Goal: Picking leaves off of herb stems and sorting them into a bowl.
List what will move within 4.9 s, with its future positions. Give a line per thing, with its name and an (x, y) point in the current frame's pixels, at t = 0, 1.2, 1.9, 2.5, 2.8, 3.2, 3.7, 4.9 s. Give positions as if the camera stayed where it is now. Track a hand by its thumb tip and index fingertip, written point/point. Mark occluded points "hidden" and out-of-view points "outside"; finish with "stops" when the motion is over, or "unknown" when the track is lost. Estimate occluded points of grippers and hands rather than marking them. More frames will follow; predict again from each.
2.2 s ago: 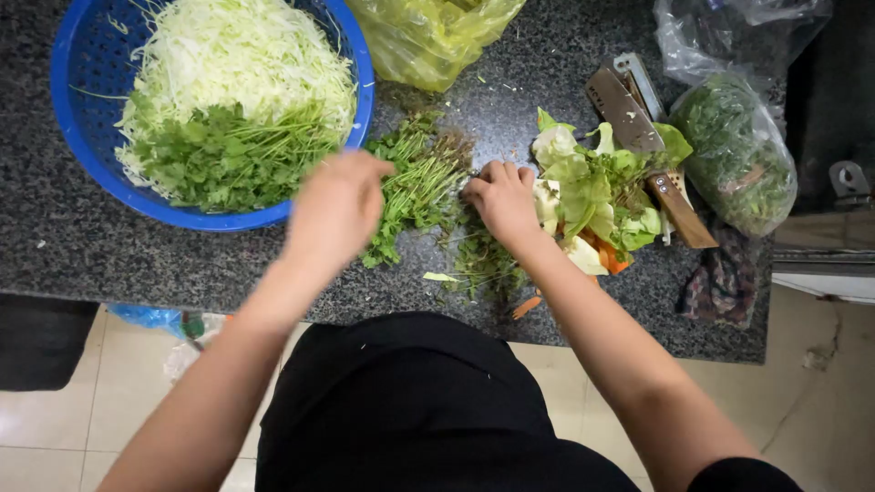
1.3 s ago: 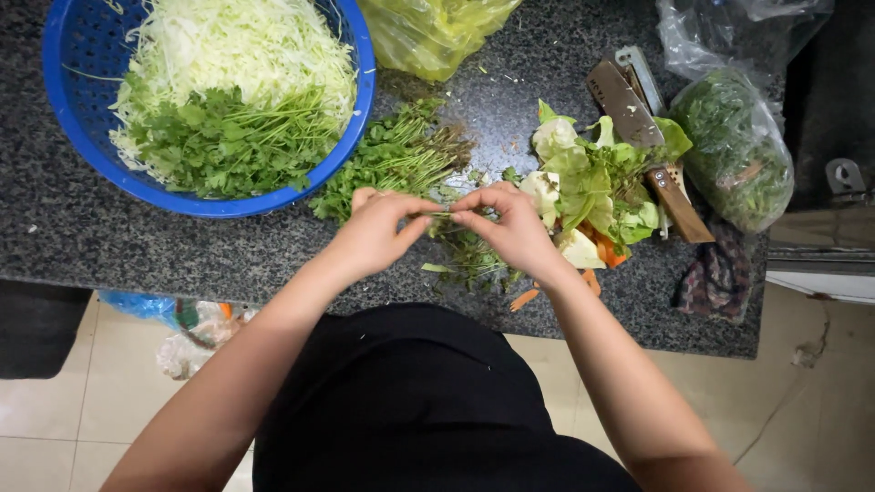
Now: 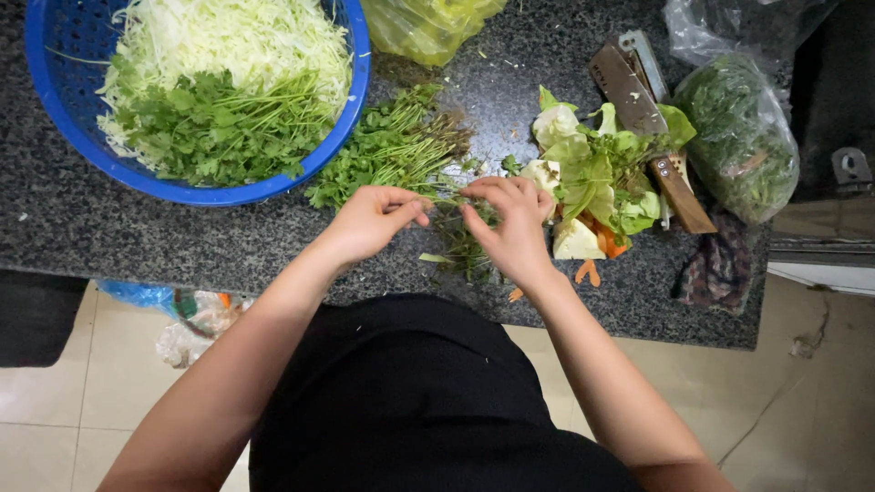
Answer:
thin cilantro sprig: (435, 201) (381, 176) hidden hidden hidden hidden hidden hidden
thin cilantro sprig: hidden hidden (431, 193) (448, 202) (448, 209) (454, 216) (443, 208) (265, 112)
left hand: (418, 209)/(429, 204) (377, 178)/(386, 177) (384, 208)/(409, 195) (375, 209)/(393, 195) (415, 203)/(447, 175) (441, 221)/(443, 214) (424, 211)/(426, 207) (252, 133)/(240, 116)
right hand: (463, 206)/(460, 191) (454, 257)/(465, 229) (468, 201)/(473, 194) (495, 203)/(496, 202) (495, 222)/(493, 221) (499, 221)/(495, 215) (488, 220)/(488, 220) (455, 186)/(453, 180)

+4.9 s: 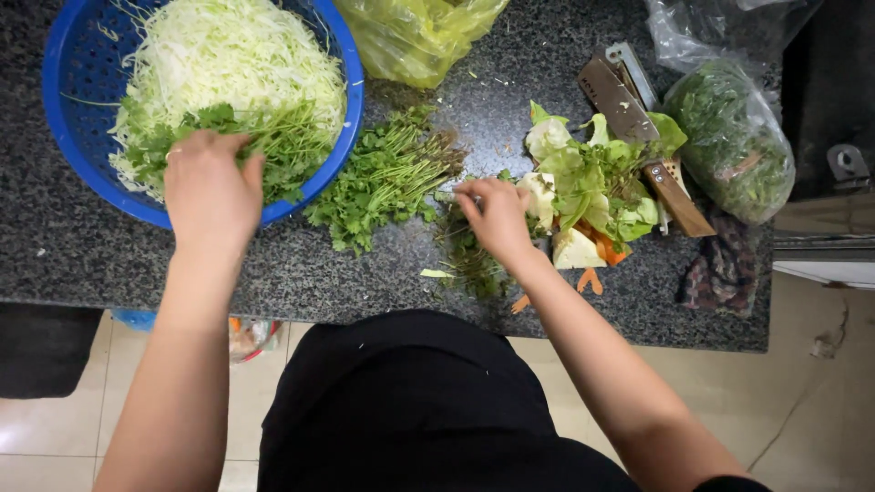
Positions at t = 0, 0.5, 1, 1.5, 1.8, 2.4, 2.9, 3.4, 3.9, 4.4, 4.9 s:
branched cilantro sprig: hidden hidden (401, 201) (412, 210) (420, 228) (424, 205) (416, 217) (419, 216) (428, 218) (436, 222) (352, 164)
left hand: (256, 159)/(244, 144) (365, 220)/(383, 213) (367, 233)/(383, 222) (362, 219)/(383, 204) (405, 221)/(438, 220) (399, 192)/(424, 188) (401, 196)/(418, 226) (414, 220)/(422, 222) (426, 225)/(430, 225) (433, 232)/(441, 236) (343, 171)/(350, 177)
right hand: (456, 199)/(453, 193) (444, 189)/(443, 175) (446, 202)/(451, 197) (477, 229)/(472, 227) (468, 242)/(461, 237) (502, 207)/(493, 205) (492, 205)/(489, 209) (479, 219)/(477, 212) (476, 220)/(476, 210) (481, 208)/(475, 214) (476, 241)/(491, 231)

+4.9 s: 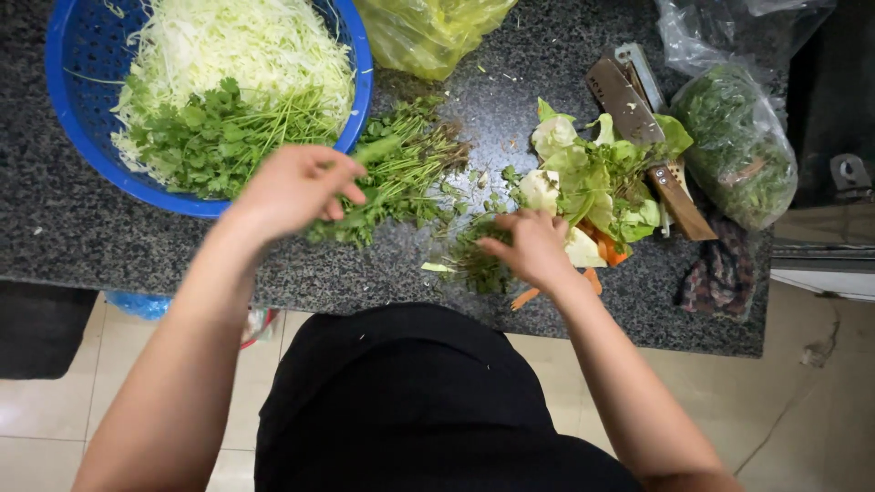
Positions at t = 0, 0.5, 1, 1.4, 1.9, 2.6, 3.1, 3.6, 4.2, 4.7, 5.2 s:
branched cilantro sprig: (358, 159) (320, 145) (311, 148) (378, 217) (399, 213) (403, 213) (397, 210) (253, 83) hidden hidden hidden
small cilantro stalk: hidden hidden (377, 219) (396, 211) (416, 217) (419, 219) (403, 226) (250, 95) hidden hidden hidden
left hand: (349, 165)/(355, 171) (314, 142)/(330, 151) (323, 156)/(338, 164) (394, 203)/(402, 208) (409, 222)/(413, 220) (403, 222)/(410, 230) (391, 227)/(394, 228) (241, 100)/(245, 75) (415, 228)/(431, 210) (381, 212)/(397, 187) (379, 202)/(411, 195)
right hand: (479, 239)/(493, 230) (396, 217)/(393, 203) (387, 221)/(386, 214) (424, 219)/(419, 207) (442, 218)/(440, 211) (466, 212)/(463, 208) (459, 243)/(460, 246) (456, 205)/(453, 205) (438, 212)/(439, 199) (462, 228)/(462, 226) (483, 224)/(481, 222)

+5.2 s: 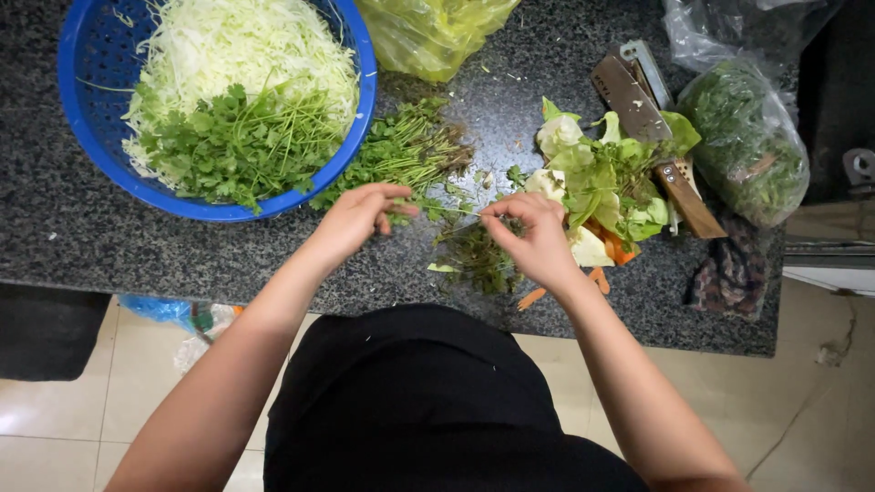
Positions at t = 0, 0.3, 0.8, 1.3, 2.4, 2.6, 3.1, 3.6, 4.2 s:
thin cilantro sprig: (432, 209) (420, 227) (348, 175) (286, 156) hidden hidden hidden hidden hidden
long leafy cilantro sprig: hidden hidden hidden (407, 169) (420, 135) (414, 141) (427, 171) stops
left hand: (381, 201)/(412, 195) (400, 230)/(403, 229) (348, 174)/(349, 171) (286, 164)/(297, 138) (431, 241)/(445, 226) (446, 229)/(481, 225) (418, 180)/(439, 152) (440, 185)/(458, 175) (441, 184)/(447, 183)
right hand: (484, 223)/(483, 220) (475, 226)/(473, 225) (457, 263)/(473, 241) (447, 184)/(449, 164) (485, 177)/(486, 176) (504, 184)/(505, 184) (500, 193)/(497, 197) (498, 199)/(493, 200) (488, 197)/(482, 191)

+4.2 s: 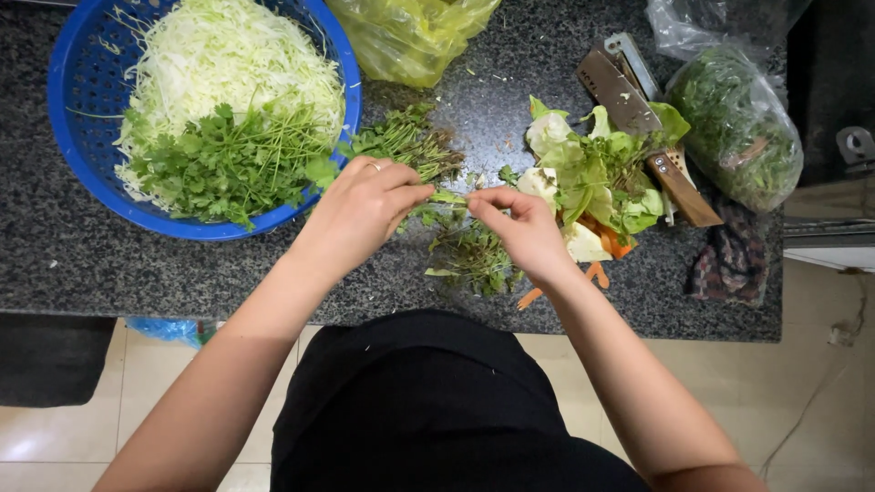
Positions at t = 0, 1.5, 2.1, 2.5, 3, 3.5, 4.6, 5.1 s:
long leafy cilantro sprig: (410, 193) (256, 136) hidden hidden hidden hidden hidden hidden
leafy cilantro sprig: hidden hidden hidden (407, 192) (411, 199) (410, 200) (271, 136) (272, 140)
left hand: (420, 199)/(427, 197) (283, 147)/(279, 113) (396, 238)/(402, 226) (389, 222)/(401, 216) (373, 186)/(397, 186) (404, 198)/(413, 177) (297, 145)/(293, 146) (312, 166)/(313, 148)
right hand: (471, 208)/(465, 202) (473, 220)/(472, 216) (437, 188)/(443, 179) (445, 194)/(445, 192) (475, 196)/(471, 203) (469, 200)/(467, 204) (475, 253)/(484, 232) (446, 202)/(447, 182)

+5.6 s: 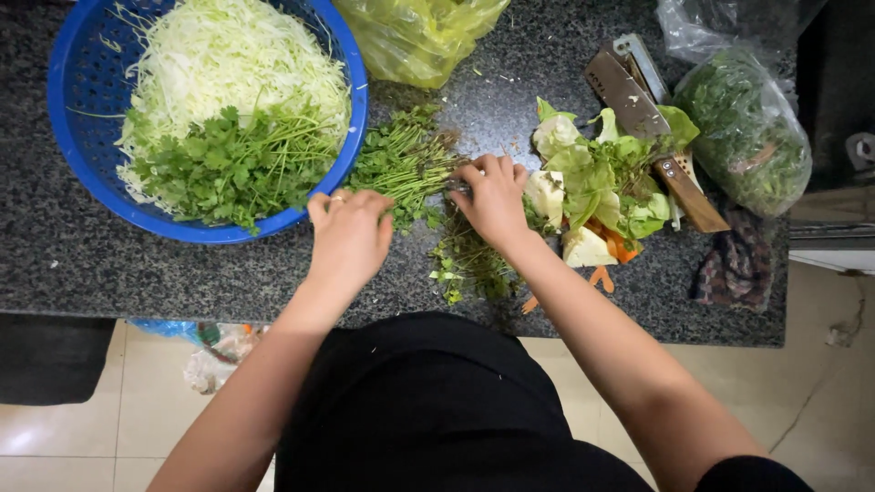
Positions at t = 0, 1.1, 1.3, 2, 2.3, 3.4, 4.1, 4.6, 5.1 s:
slender cilantro sprig: (410, 189) (413, 199) (421, 199) (427, 207) (399, 203) (284, 139) hidden hidden hidden
long leafy cilantro sprig: hidden hidden hidden hidden hidden (397, 180) (396, 181) (393, 182) (397, 134)
left hand: (388, 220)/(394, 207) (430, 250)/(434, 253) (420, 223)/(426, 207) (420, 211)/(421, 211) (399, 205)/(398, 206) (288, 156)/(284, 146) (412, 258)/(428, 234) (416, 245)/(429, 208) (406, 242)/(420, 214)
right hand: (454, 197)/(457, 179) (496, 211)/(490, 206) (494, 210)/(489, 209) (481, 217)/(478, 219) (487, 249)/(491, 241) (460, 175)/(459, 167) (450, 190)/(455, 183) (461, 196)/(462, 193) (533, 191)/(530, 183)

